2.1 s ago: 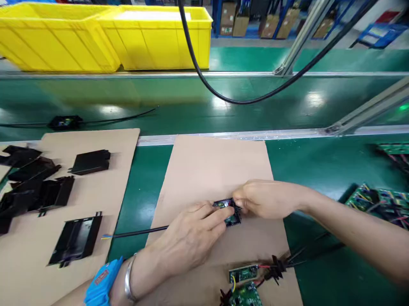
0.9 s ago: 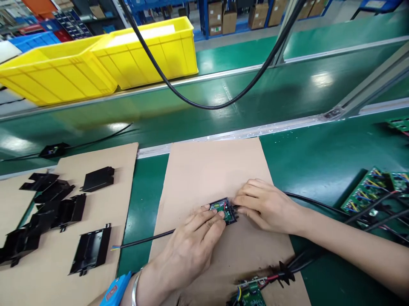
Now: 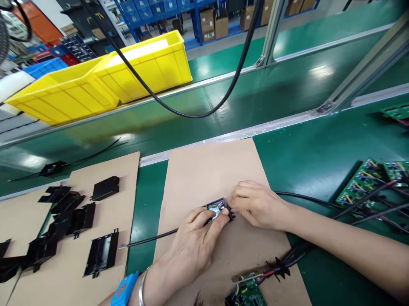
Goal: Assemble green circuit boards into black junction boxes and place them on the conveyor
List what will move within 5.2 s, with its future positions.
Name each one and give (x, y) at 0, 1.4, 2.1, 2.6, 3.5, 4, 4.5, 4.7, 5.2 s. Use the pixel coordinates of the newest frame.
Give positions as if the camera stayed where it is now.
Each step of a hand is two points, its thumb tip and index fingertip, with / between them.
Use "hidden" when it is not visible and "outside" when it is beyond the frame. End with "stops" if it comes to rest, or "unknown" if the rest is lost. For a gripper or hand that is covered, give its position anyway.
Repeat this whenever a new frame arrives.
black junction box with wired board fitted: (219, 211) (126, 151) stops
black junction box: (106, 188) (108, 193) (228, 228) (228, 226) (225, 224) (228, 223) (228, 222) (229, 224) (229, 225)
green circuit board with two cables: (248, 279) (245, 270) (233, 242) (224, 229) (225, 223) (226, 221) (226, 222) (227, 223) (229, 224)
left hand: (207, 231)/(228, 215) (117, 201)/(117, 179) (233, 255)/(231, 246) (228, 234)/(224, 234) (223, 240)/(220, 217) (209, 230)/(214, 228) (202, 235)/(211, 223) (202, 230)/(213, 220) (205, 227)/(212, 228)
right hand: (236, 205)/(234, 209) (260, 277)/(231, 263) (248, 242)/(259, 248) (238, 234)/(227, 227) (234, 220)/(232, 221) (233, 217)/(233, 222) (230, 218)/(231, 221) (223, 227)/(224, 218) (219, 228)/(222, 215)

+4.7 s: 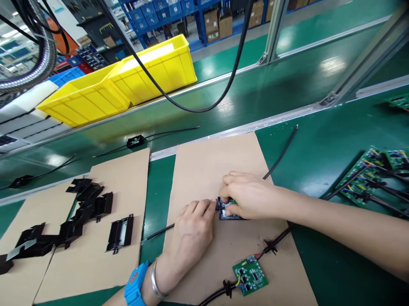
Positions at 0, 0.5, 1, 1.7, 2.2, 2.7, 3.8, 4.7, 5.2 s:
black junction box: (231, 208) (230, 210) (234, 205) (227, 202) (226, 200) (225, 200) (230, 202) (216, 188) (137, 140)
green circuit board with two cables: (230, 208) (228, 211) (231, 204) (221, 198) (221, 196) (221, 197) (229, 200) (216, 188) (137, 139)
left hand: (207, 213)/(217, 205) (210, 211)/(216, 212) (229, 219)/(237, 215) (226, 218)/(236, 215) (222, 221)/(234, 215) (224, 222)/(231, 219) (224, 223)/(240, 202) (183, 198)/(186, 200) (164, 147)/(166, 142)
right hand: (226, 211)/(227, 204) (222, 211)/(225, 200) (241, 219)/(232, 204) (255, 198)/(248, 206) (257, 198)/(244, 203) (256, 197)/(246, 204) (255, 202)/(249, 206) (256, 167)/(252, 170) (240, 129)/(234, 127)

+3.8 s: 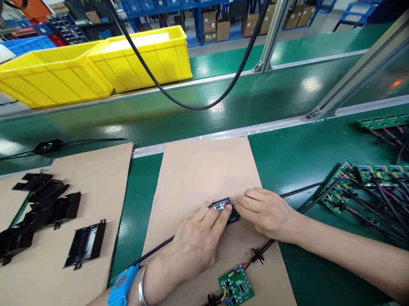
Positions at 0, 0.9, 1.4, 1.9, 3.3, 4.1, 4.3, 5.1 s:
black junction box: (224, 212) (210, 197) (115, 132) stops
green circuit board with two cables: (223, 210) (210, 197) (115, 132) stops
black junction box: (86, 244) (86, 244) (86, 244) (90, 257) (209, 225) (211, 220) stops
green circuit board with two cables: (236, 286) (236, 286) hidden hidden (215, 216) (215, 218) (214, 219) (209, 218)
left hand: (212, 231)/(230, 209) (169, 203)/(172, 205) (149, 144)/(152, 138) (100, 269)/(110, 228) (206, 245)/(206, 208) (195, 229)/(193, 228) (194, 224)/(195, 230) (185, 231)/(198, 221)
right hand: (245, 209)/(239, 212) (248, 173)/(244, 175) (235, 132)/(228, 129) unknown

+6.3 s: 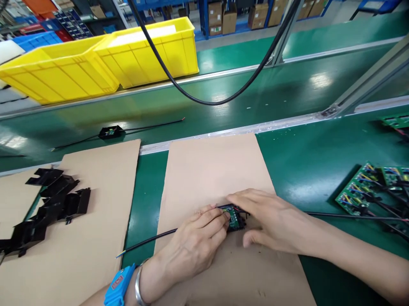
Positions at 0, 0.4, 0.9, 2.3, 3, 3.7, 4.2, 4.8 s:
black junction box: (231, 218) (223, 218) (220, 218) (235, 246) (109, 123) stops
green circuit board with two cables: (231, 218) (224, 218) (220, 218) (235, 247) (109, 122) stops
black junction box: (26, 235) (26, 235) (26, 235) (26, 235) (26, 235) (76, 243) (76, 243) (82, 241)
black junction box: (52, 211) (52, 211) (52, 211) (52, 211) (52, 211) hidden hidden (56, 255)
black junction box: (59, 188) (59, 188) (59, 188) (59, 188) (59, 188) (66, 194) (88, 198) (97, 199)
black junction box: (77, 203) (77, 203) (77, 203) (77, 203) (77, 203) (77, 203) (89, 223) (105, 220)
left hand: (218, 234)/(230, 227) (219, 236)/(229, 227) (221, 236)/(230, 229) (177, 240)/(183, 229) (127, 165)/(129, 153) (54, 269)/(64, 260) (31, 281)/(39, 263) (39, 261)/(47, 249)
right hand: (244, 232)/(232, 204) (254, 211)/(255, 220) (257, 209)/(256, 226) (272, 214)/(267, 213) unknown

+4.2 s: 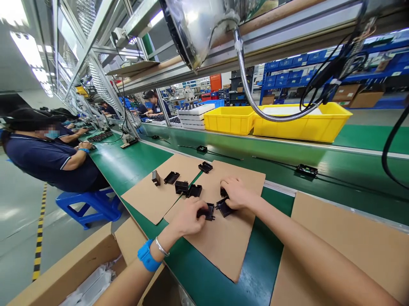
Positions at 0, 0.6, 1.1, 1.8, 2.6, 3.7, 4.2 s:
black junction box: (206, 212) (210, 214) (279, 227) (306, 229) (353, 248) (355, 252) (355, 252)
black junction box: hidden (202, 211) (308, 241) (353, 268) (363, 280) (365, 285) (365, 285)
black junction box: (225, 190) (241, 196) (374, 287) outside outside stops
black junction box: (226, 207) (247, 214) outside outside outside stops
left hand: (201, 216)/(206, 210) (210, 209)/(212, 206) (308, 228)/(309, 235) (315, 219)/(311, 220) (380, 275)/(361, 260) unknown
right hand: (225, 200)/(224, 192) (254, 210)/(240, 205) outside/(393, 303) outside outside unknown

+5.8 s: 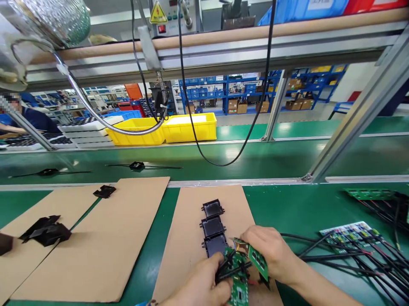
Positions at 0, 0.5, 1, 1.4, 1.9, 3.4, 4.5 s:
panel of green circuit boards with cables: (238, 281) (241, 281) (234, 260) stops
green circuit board with two cables: (258, 261) (254, 263) (223, 214) (210, 203) (212, 206) (212, 209) (207, 211)
left hand: (230, 284)/(229, 277) (236, 275)/(232, 273) (201, 230)/(204, 210) (209, 204)/(208, 203) (208, 216)/(208, 204) (202, 204)/(201, 211) (199, 209)/(202, 214)
right hand: (246, 251)/(246, 252) (252, 267)/(242, 257) (227, 219)/(240, 224) (220, 199)/(215, 199) (215, 204)/(211, 204) (214, 209)/(214, 207) (211, 213)/(212, 215)

